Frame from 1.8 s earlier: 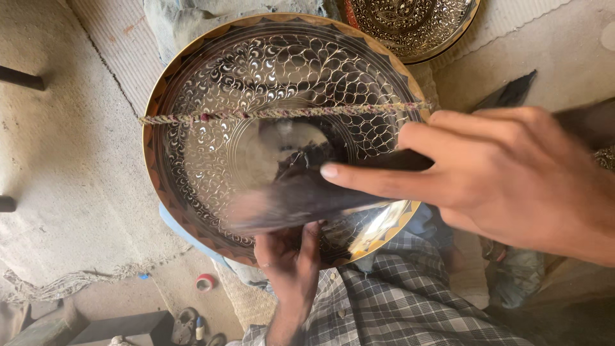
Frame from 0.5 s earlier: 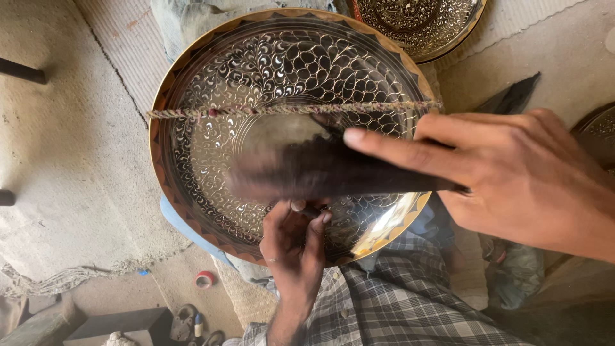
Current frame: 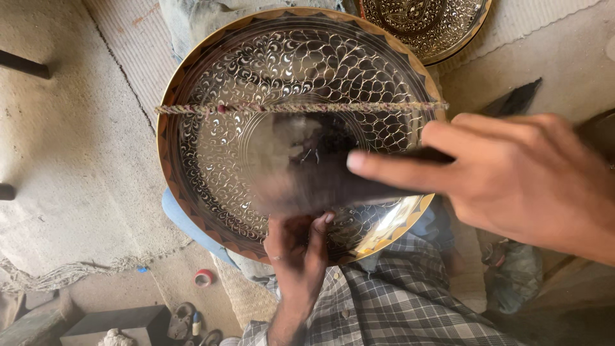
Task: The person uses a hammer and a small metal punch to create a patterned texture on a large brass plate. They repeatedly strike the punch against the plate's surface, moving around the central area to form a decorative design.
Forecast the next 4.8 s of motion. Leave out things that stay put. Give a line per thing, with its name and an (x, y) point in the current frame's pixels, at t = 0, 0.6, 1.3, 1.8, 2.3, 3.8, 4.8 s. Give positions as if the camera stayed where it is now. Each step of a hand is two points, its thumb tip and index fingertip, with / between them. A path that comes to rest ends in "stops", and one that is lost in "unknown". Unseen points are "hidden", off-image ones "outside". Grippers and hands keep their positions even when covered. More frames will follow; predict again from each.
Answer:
dark wooden bar hammer: (357, 179) (350, 178) (537, 225) (532, 252) (528, 258) (481, 220) (524, 239)
small metal punch: hidden hidden (337, 209) (381, 246) (383, 245) (388, 235) hidden
left hand: (321, 218)/(306, 203) (318, 214)/(300, 201) (336, 219)/(333, 187) (364, 251)/(400, 238) (361, 250)/(399, 240) (346, 227)/(398, 222) (377, 329)/(411, 333)
right hand: (437, 168)/(368, 143) (444, 162)/(376, 137) (437, 218)/(496, 175) (451, 253)/(470, 245) (459, 245)/(477, 252) (466, 234)/(489, 214) (436, 213)/(430, 229)

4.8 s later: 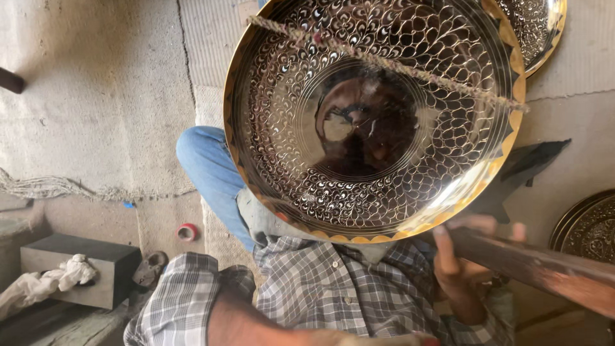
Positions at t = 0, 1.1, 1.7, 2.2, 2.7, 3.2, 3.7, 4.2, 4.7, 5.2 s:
dark wooden bar hammer: (538, 266) (414, 188) (416, 174) (420, 169) (419, 179) (421, 163) (426, 146) (425, 164) (415, 173) (420, 156)
left hand: (384, 308)/(428, 314) (348, 205)/(339, 173) (353, 205)/(341, 170) (354, 208)/(344, 175) (358, 207)/(350, 173) (353, 207)/(346, 176) (348, 205)/(339, 177) (348, 202)/(341, 178) (352, 200)/(348, 166) (350, 203)/(344, 174)
right hand: (449, 225)/(447, 234) (473, 230)/(443, 168) (484, 209)/(454, 136) (505, 205)/(438, 152) (504, 209)/(445, 140) (498, 207)/(437, 155) (506, 192)/(457, 133) (525, 182)/(455, 144) (488, 201)/(445, 147) (500, 199)/(441, 147)

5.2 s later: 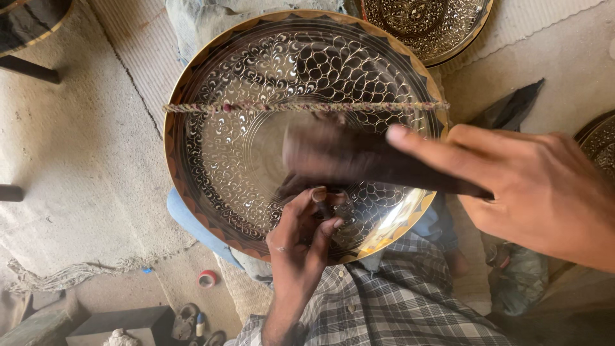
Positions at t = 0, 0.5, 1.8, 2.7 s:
dark wooden bar hammer: (382, 161) (382, 172) (389, 169) (396, 177)
right hand: (470, 180)/(395, 151) (476, 178)/(396, 152) (474, 171)/(411, 136) (474, 191)/(402, 153)

